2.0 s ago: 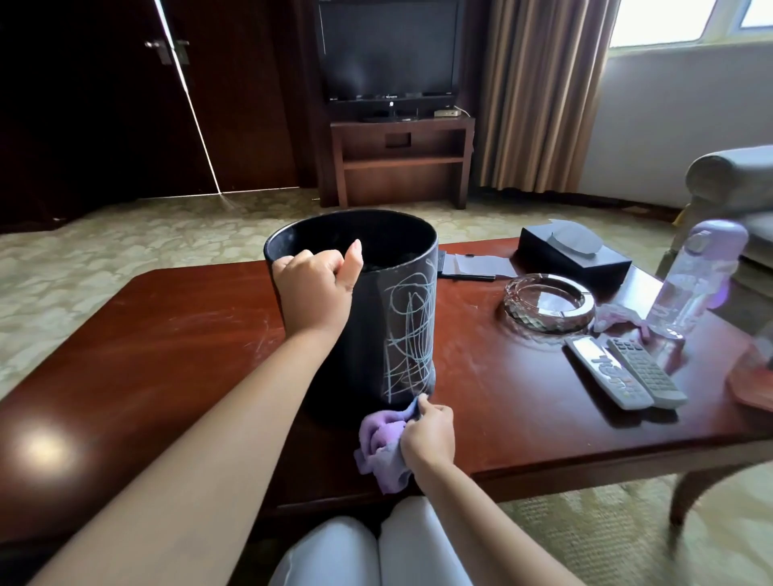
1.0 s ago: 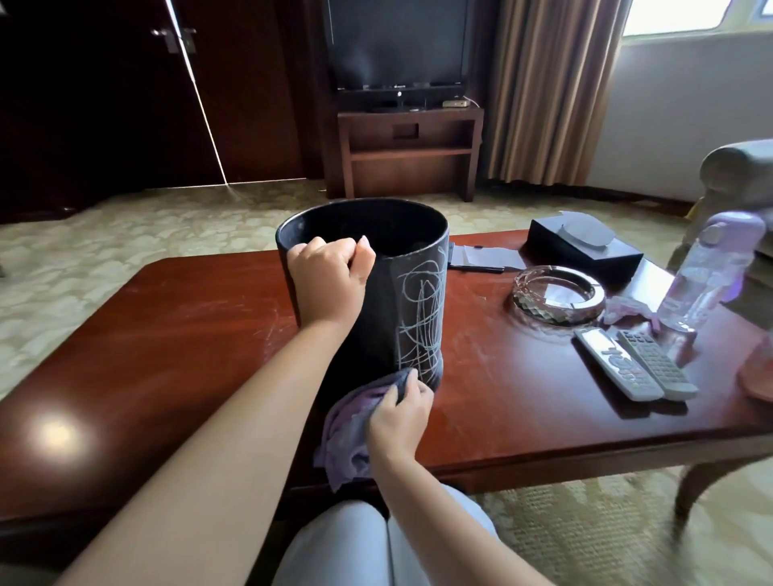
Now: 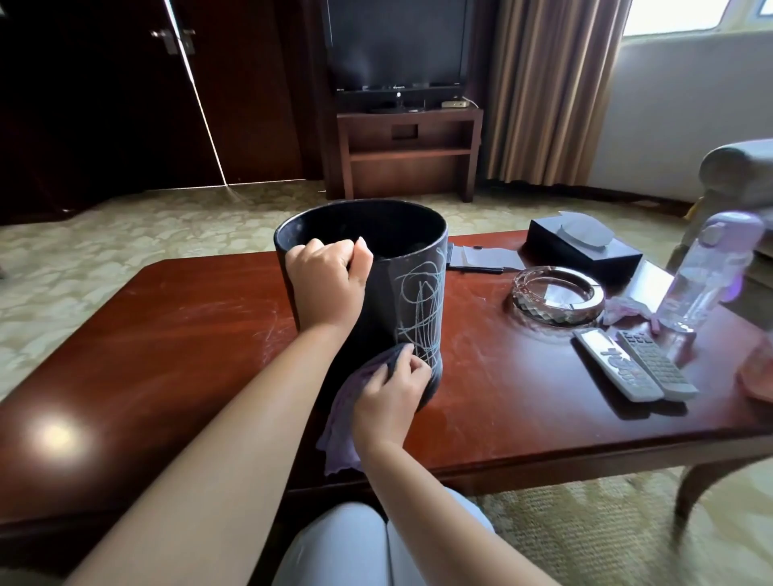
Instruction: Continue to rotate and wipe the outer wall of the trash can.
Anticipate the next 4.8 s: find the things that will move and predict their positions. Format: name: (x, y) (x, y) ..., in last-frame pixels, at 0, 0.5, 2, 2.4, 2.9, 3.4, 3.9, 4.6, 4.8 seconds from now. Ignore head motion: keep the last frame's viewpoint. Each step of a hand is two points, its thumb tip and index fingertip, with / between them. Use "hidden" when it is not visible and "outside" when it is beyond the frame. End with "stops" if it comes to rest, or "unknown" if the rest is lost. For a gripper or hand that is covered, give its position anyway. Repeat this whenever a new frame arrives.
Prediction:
purple cloth: (347, 414) (351, 422) (384, 350) (378, 357) (383, 355) (391, 349) (388, 388) (388, 427) (386, 421)
right hand: (388, 368)/(410, 345) (391, 381)/(412, 352) (404, 256)/(405, 242) (390, 262)/(384, 257) (421, 269)/(420, 248) (427, 267)/(429, 251) (430, 325)/(428, 316) (427, 394)/(421, 383) (431, 377)/(431, 360)

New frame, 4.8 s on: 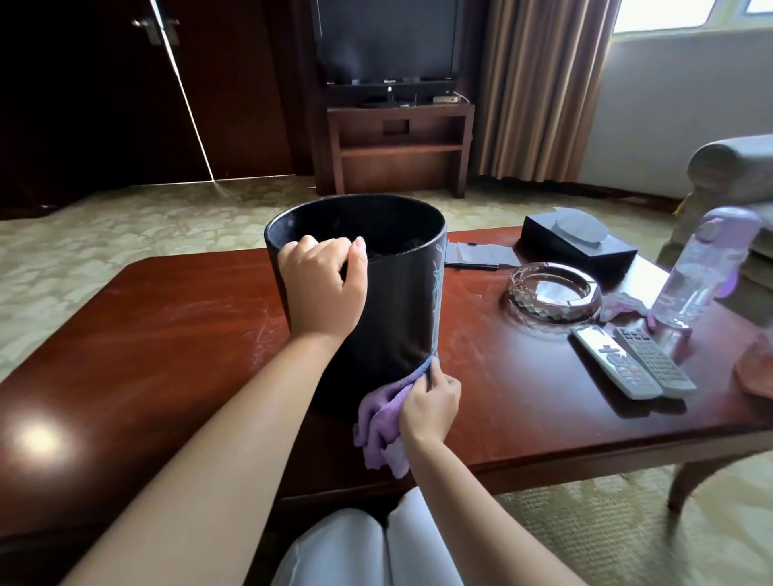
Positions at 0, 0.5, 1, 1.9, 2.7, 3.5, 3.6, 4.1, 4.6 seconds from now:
purple cloth: (383, 423) (343, 440) (353, 440) (357, 443) (401, 439) (395, 435) (395, 436) (384, 441) (391, 437)
left hand: (352, 236)/(342, 275) (353, 237)/(343, 276) (354, 237)/(342, 278) (356, 239)/(342, 277) (371, 231)/(352, 272) (355, 243)/(354, 278) stops
right hand: (429, 377)/(429, 359) (394, 414)/(395, 402) (412, 409)/(410, 401) (417, 405)/(410, 405) (452, 408)/(440, 407) (452, 407)/(434, 398) (452, 409)/(435, 398) (443, 399)/(437, 394) (440, 383)/(434, 382)

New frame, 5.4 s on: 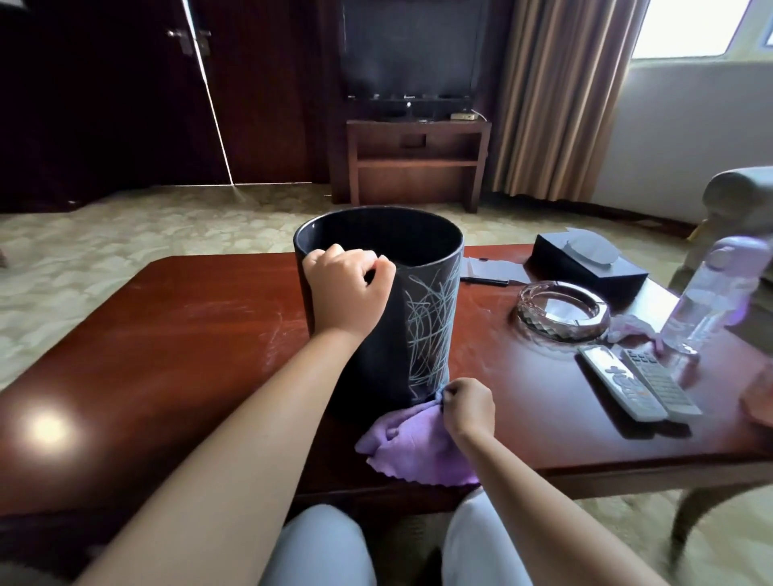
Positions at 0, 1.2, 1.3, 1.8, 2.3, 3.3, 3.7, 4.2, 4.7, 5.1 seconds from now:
purple cloth: (415, 445) (371, 465) (371, 455) (370, 461) (378, 418) (383, 392) (384, 391) (387, 348) (389, 356) (416, 372)
left hand: (379, 253)/(363, 286) (377, 252)/(363, 286) (377, 253)/(364, 286) (377, 251)/(364, 286) (377, 251)/(365, 286) (375, 250)/(365, 286) (364, 244)/(368, 280) (361, 238)/(375, 272) (350, 233)/(371, 262) (377, 251)/(365, 286)
right hand: (447, 396)/(440, 400) (421, 406)/(419, 404) (425, 391)/(422, 387) (412, 397)/(416, 390) (422, 356)/(425, 351) (422, 325)/(420, 321) (420, 317)/(419, 314) (415, 272)/(414, 266) (429, 262)/(417, 256) (444, 298)/(443, 289)

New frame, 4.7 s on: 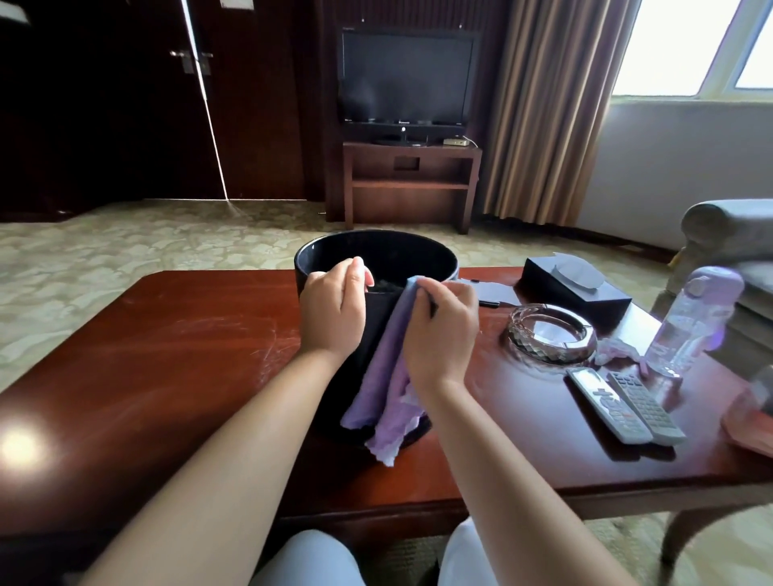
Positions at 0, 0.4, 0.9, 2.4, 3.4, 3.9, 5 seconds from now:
purple cloth: (386, 377) (412, 393) (403, 411) (383, 472) (409, 480) (410, 525) (399, 480)
left hand: (352, 258)/(370, 285) (377, 275)/(365, 309) (377, 274)/(366, 309) (374, 275)/(364, 309) (379, 277)/(367, 310) (379, 277)/(368, 309) (397, 270)/(383, 310)
right hand: (426, 286)/(414, 281) (440, 321)/(438, 313) (441, 339)/(441, 327) (418, 432)/(414, 427) (437, 427)/(432, 416) (329, 535)/(347, 486) (434, 407)/(432, 406)

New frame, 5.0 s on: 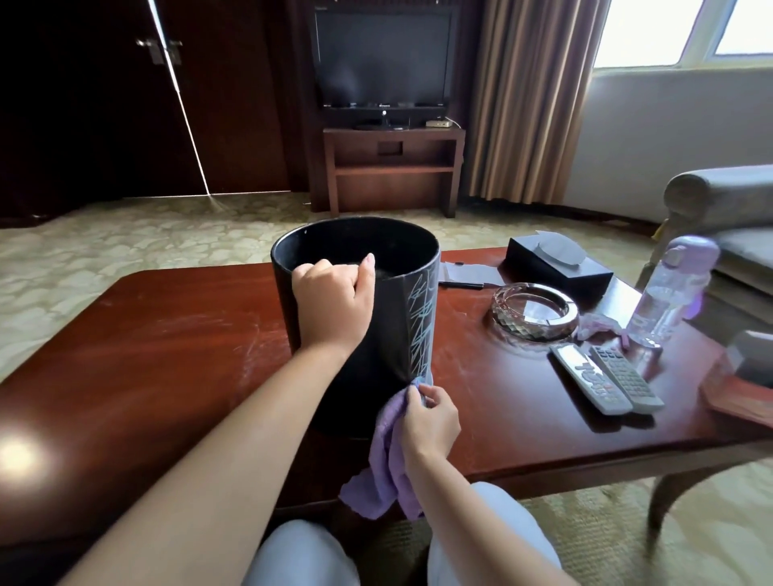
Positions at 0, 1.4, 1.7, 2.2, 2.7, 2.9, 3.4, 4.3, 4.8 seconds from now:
purple cloth: (384, 465) (376, 452) (376, 434) (377, 393) (376, 374) (377, 374) (381, 394) (402, 366) (378, 394)
left hand: (365, 255)/(353, 296) (354, 262)/(339, 304) (355, 261)/(339, 303) (355, 259)/(340, 302) (347, 259)/(334, 305) (342, 258)/(351, 292) (330, 256)/(350, 270) (352, 262)/(340, 302) (353, 264)/(340, 302)
right hand: (416, 391)/(414, 391) (411, 378)/(411, 374) (409, 365)/(410, 362) (406, 316)/(403, 318) (408, 292)/(412, 281) (395, 303)/(393, 287) (397, 292)/(389, 279) (423, 281)/(424, 258) (420, 301)/(430, 274)

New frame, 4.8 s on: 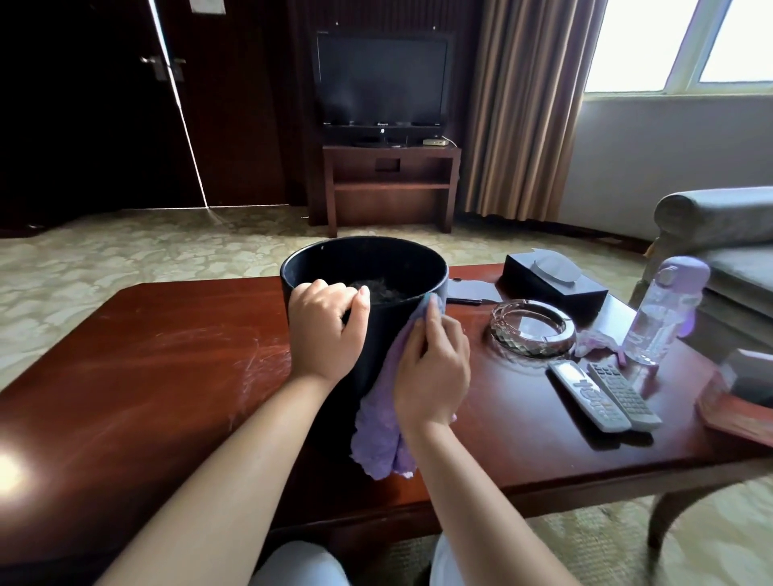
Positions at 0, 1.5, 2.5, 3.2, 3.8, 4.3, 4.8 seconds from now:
black trash can: (365, 343) (370, 345) (363, 343) (358, 340) (361, 353) stops
purple cloth: (382, 411) (404, 488) (394, 512) (400, 495) (396, 511) (408, 443) (420, 373)
left hand: (359, 283)/(346, 320) (358, 286)/(345, 322) (358, 285)/(345, 321) (357, 284)/(346, 320) (331, 293)/(313, 322) (375, 291)/(358, 325) (350, 303)/(326, 326)
right hand: (423, 319)/(433, 293) (431, 430)/(427, 419) (422, 437)/(431, 408) (428, 425)/(425, 421) (427, 440)/(414, 442) (434, 368)/(420, 361) (420, 327)/(435, 300)

